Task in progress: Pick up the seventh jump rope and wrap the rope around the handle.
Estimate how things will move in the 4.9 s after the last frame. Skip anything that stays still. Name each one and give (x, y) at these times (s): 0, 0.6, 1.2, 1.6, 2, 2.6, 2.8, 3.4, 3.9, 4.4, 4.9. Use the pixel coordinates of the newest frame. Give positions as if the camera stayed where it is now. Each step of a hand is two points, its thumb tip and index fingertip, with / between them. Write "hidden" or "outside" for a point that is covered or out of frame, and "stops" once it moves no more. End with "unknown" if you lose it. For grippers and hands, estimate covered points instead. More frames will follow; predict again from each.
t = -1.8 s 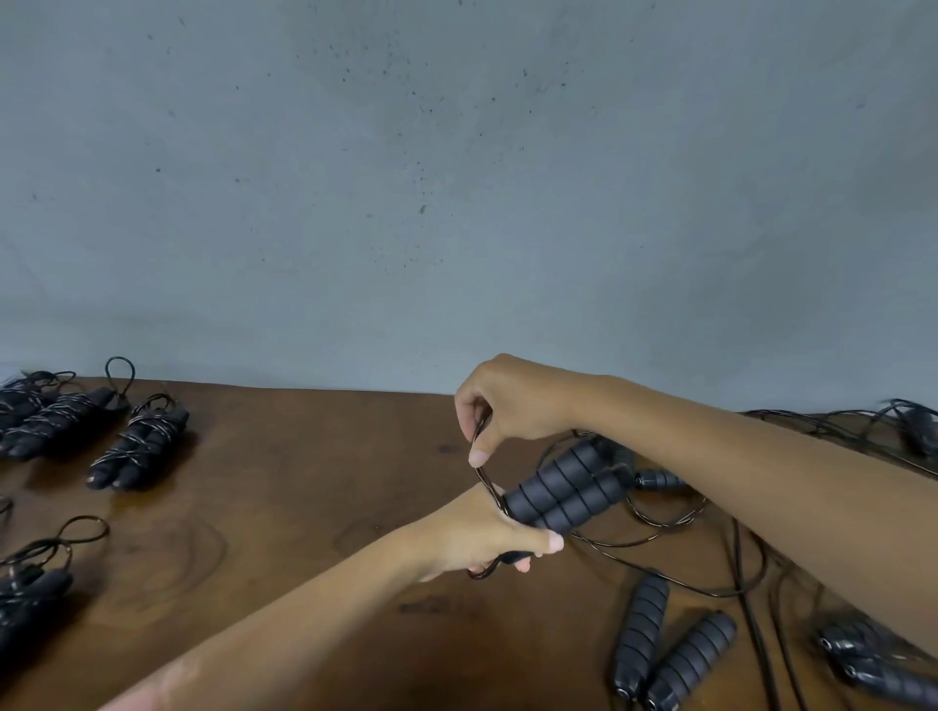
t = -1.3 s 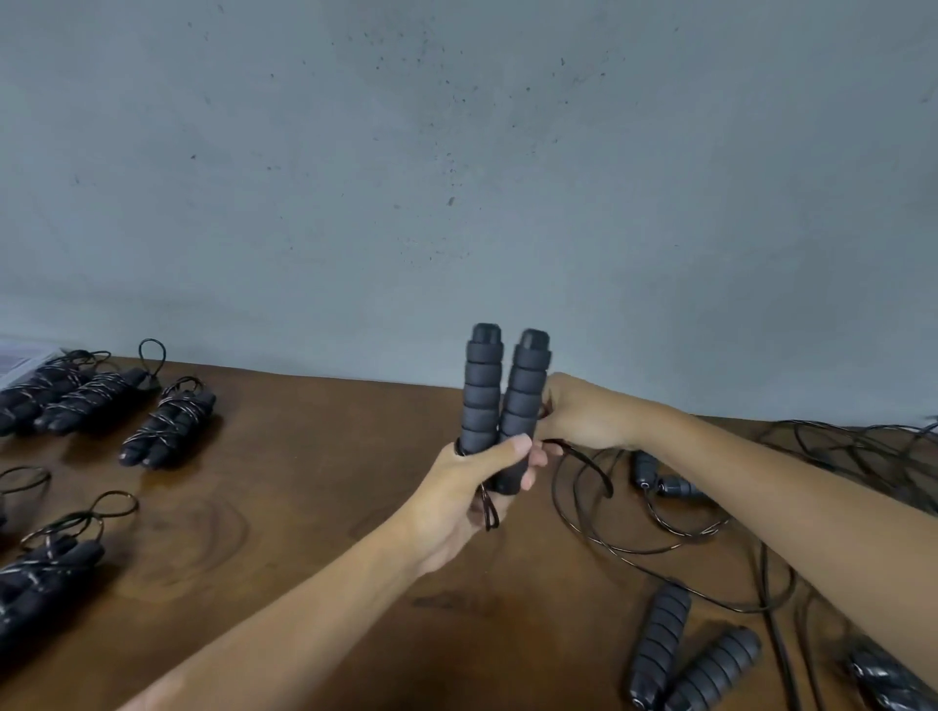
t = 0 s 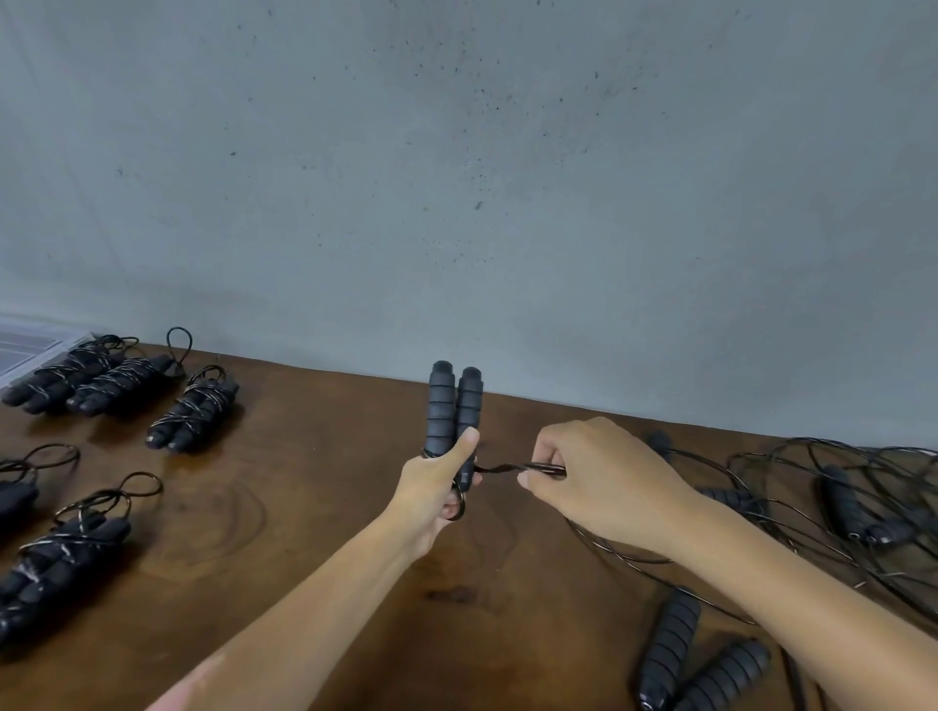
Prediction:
black jump rope with foam handles: (453, 428) (519, 439) (550, 472) (551, 456) (497, 424) (475, 430) (501, 440) (539, 471) (553, 492) (553, 479) (493, 439)
left hand: (476, 432)/(473, 456) (549, 464)/(521, 483) (537, 505)/(511, 489) (546, 497)/(539, 487) (520, 449)/(520, 465) (500, 445)/(491, 463) (519, 460)/(509, 478) (567, 503)/(533, 508) (553, 534)/(523, 518) (558, 517)/(539, 530) (516, 443)/(519, 478)
right hand: (519, 469)/(541, 484) (523, 406)/(537, 426) (529, 414)/(543, 406) (569, 436)/(571, 453) (532, 451)/(525, 468) (547, 459)/(548, 470) (553, 452)/(566, 462) (566, 440)/(575, 449) (556, 447)/(560, 454) (583, 463)/(586, 477) (557, 453)/(562, 485)

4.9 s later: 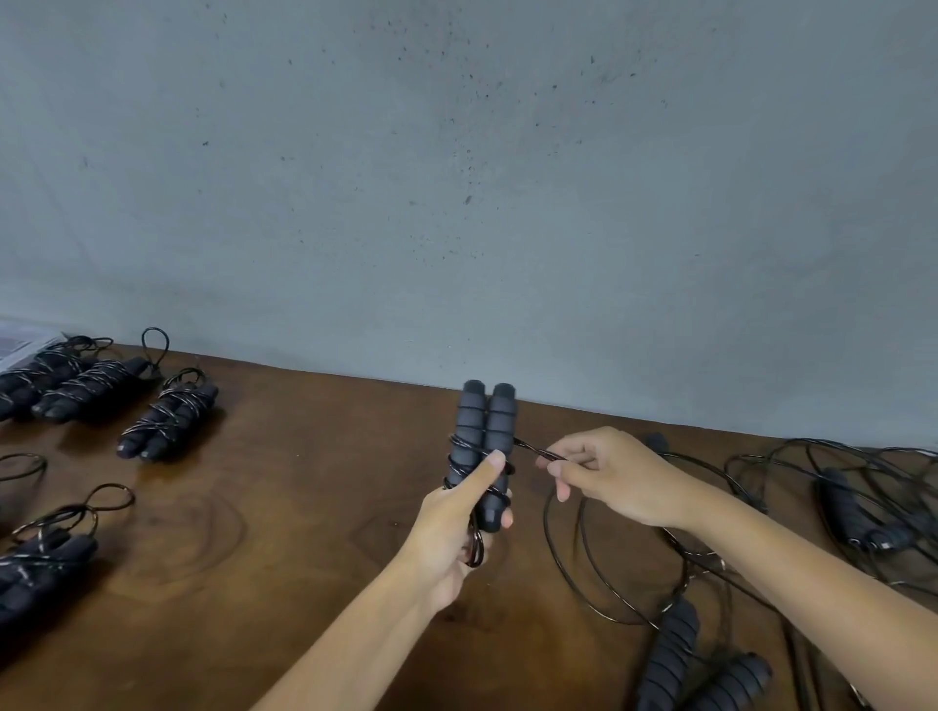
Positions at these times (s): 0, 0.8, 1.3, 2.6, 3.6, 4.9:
black jump rope with foam handles: (482, 450) (449, 427) (479, 412) (375, 357) (298, 348) (264, 313)
left hand: (507, 456)/(510, 491) (477, 431)/(467, 459) (501, 440)/(468, 456) (375, 365)/(393, 397) (331, 360)/(331, 388) (239, 332)/(271, 364)
right hand: (550, 464)/(555, 498) (541, 399)/(516, 403) (507, 348)/(506, 353) (441, 326)/(438, 341) (381, 293)/(388, 306) (352, 282)/(341, 299)

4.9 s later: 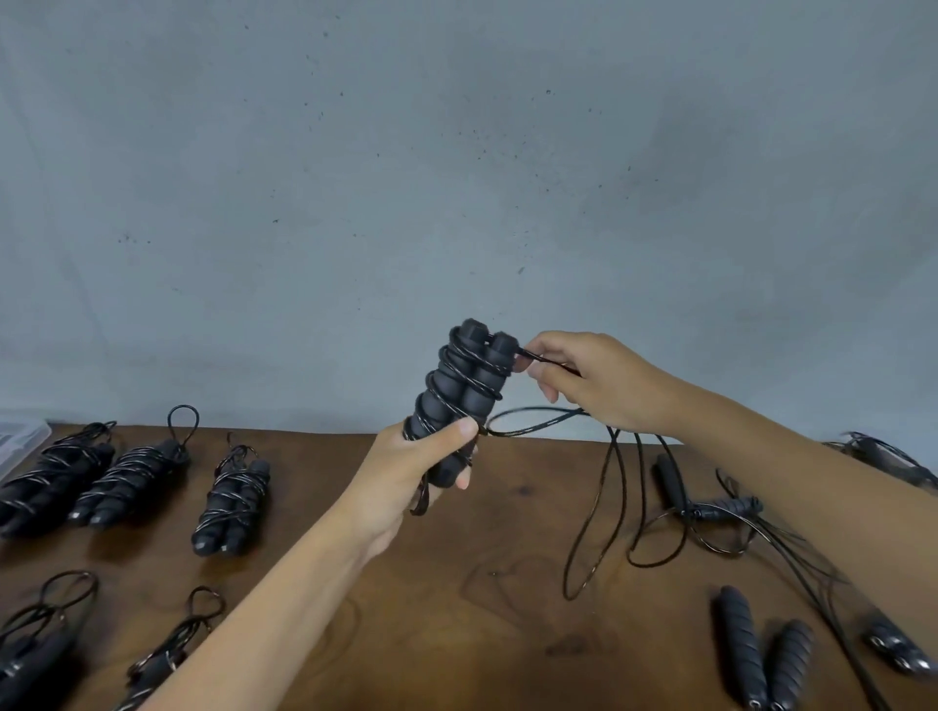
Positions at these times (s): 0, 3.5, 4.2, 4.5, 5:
black jump rope with foam handles: (460, 397) (462, 456) (487, 491) (498, 508) (441, 497)
left hand: (475, 420)/(469, 442) (500, 489)/(457, 474) (488, 517)/(428, 498) (488, 535)/(443, 523) (426, 509)/(401, 529)
right hand: (531, 364)/(521, 379) (477, 444)/(497, 443) (522, 443)/(524, 460) (538, 424)/(516, 448) (498, 392)/(501, 346)

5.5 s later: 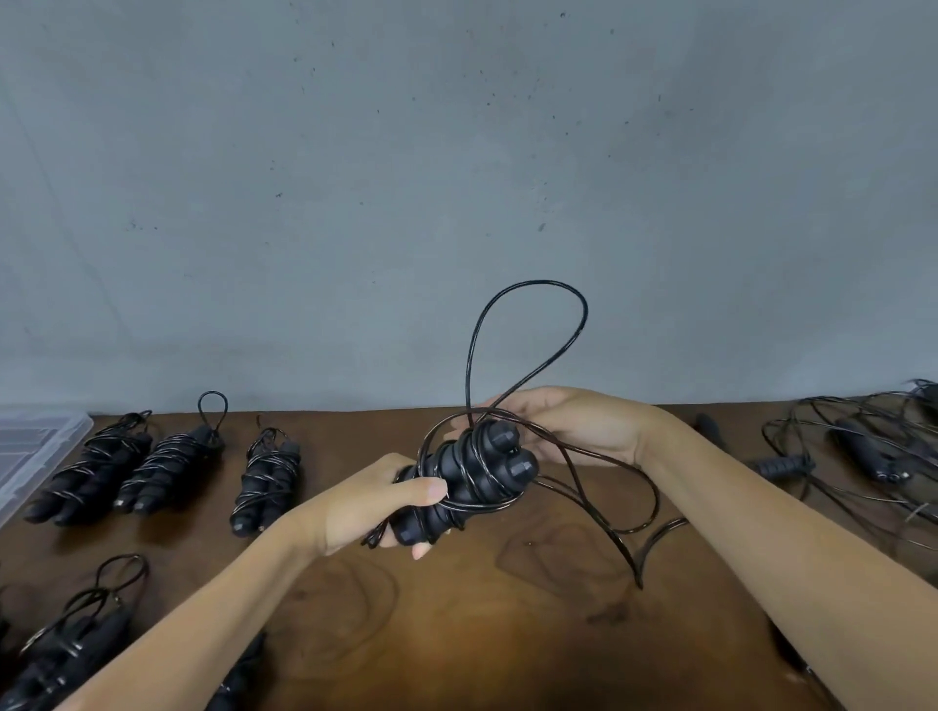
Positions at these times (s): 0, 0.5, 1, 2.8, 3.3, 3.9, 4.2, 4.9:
black jump rope with foam handles: (466, 478) (462, 482) (392, 449) (496, 423) (429, 413) (416, 415) (436, 416) (442, 425)
black jump rope with foam handles: (788, 649) (807, 619) (800, 627) (821, 615) stops
left hand: (456, 486)/(435, 531) (453, 492)/(446, 542) (373, 462)/(390, 480) (474, 420)/(508, 490) (420, 405)/(455, 455) (415, 424)/(475, 477) (465, 449)/(490, 468) (466, 452)/(491, 464)
right hand: (505, 436)/(471, 431) (525, 423)/(523, 432) (618, 389)/(626, 394) (504, 462)/(509, 483) (489, 464)/(499, 510) (444, 490)/(436, 536) (473, 481)/(457, 511) (470, 488)/(470, 527)

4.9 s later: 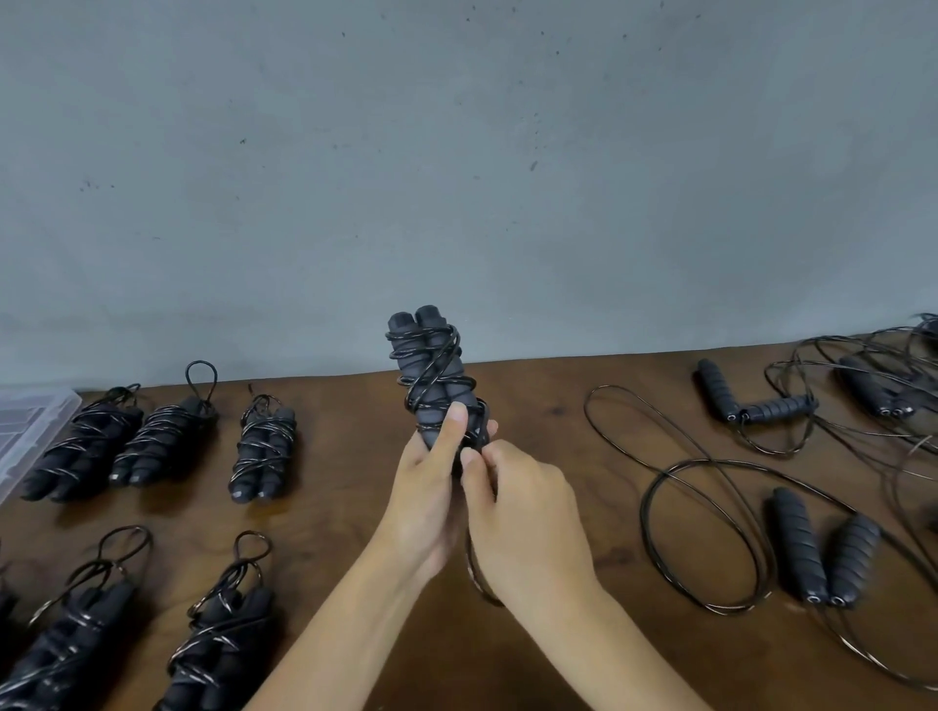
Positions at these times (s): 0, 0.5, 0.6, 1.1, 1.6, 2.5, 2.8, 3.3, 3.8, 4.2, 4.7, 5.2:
black jump rope with foam handles: (435, 380) (428, 369) (428, 373) (471, 395) (484, 392) (510, 443) (531, 442) (504, 458) (506, 471) (517, 491) (527, 509) (526, 508)
left hand: (462, 406)/(490, 418) (488, 420)/(492, 414) (498, 428)/(500, 419) (501, 428)/(530, 431) (533, 445)/(527, 428) (576, 487)/(490, 328) (594, 492)/(560, 453) (530, 377)/(515, 414) (529, 398)/(517, 407) (550, 424)/(522, 433) (554, 431)/(521, 388) (554, 442)/(512, 374)
right hand: (468, 443)/(469, 481) (462, 441)/(458, 448) (468, 452)/(458, 443) (532, 433)/(525, 435) (536, 431)/(503, 435) (543, 445)/(545, 418) (544, 444)/(538, 431) (552, 442)/(558, 424) (517, 473)/(527, 434) (600, 392)/(571, 401) (587, 394)/(594, 361) (571, 447)/(574, 449)

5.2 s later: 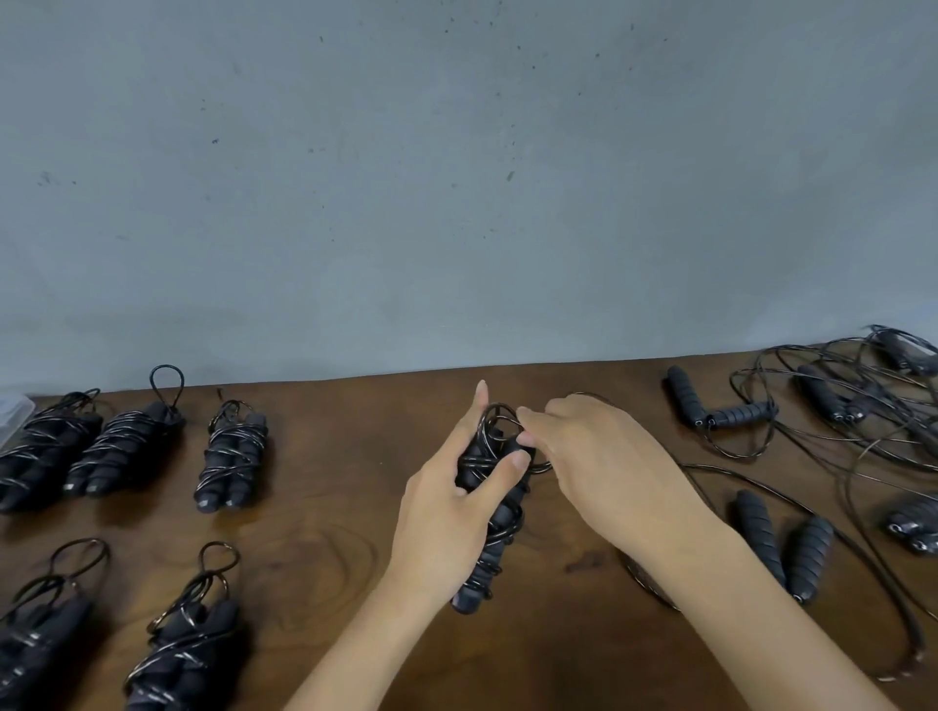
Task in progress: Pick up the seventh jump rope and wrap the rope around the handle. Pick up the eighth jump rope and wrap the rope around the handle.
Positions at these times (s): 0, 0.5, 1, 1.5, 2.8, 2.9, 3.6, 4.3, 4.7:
black jump rope with foam handles: (500, 513) (504, 525) (512, 504) (485, 506) (341, 496) (331, 484) (345, 466) (330, 459) (330, 459)
left hand: (528, 447)/(487, 380) (536, 474)/(471, 378) (551, 513)/(479, 396) (520, 472)/(497, 472) (346, 446)/(324, 455) (338, 435)/(317, 440) (347, 415)/(308, 416) (605, 470)/(602, 464) (752, 507)/(745, 506)
right hand: (544, 452)/(547, 454) (525, 449)/(515, 423) (516, 463)/(504, 465) (544, 394)/(531, 391) (459, 444)/(445, 436) (447, 451)/(432, 446) (454, 441)/(438, 438) (659, 490)/(642, 479) (815, 528)/(817, 512)

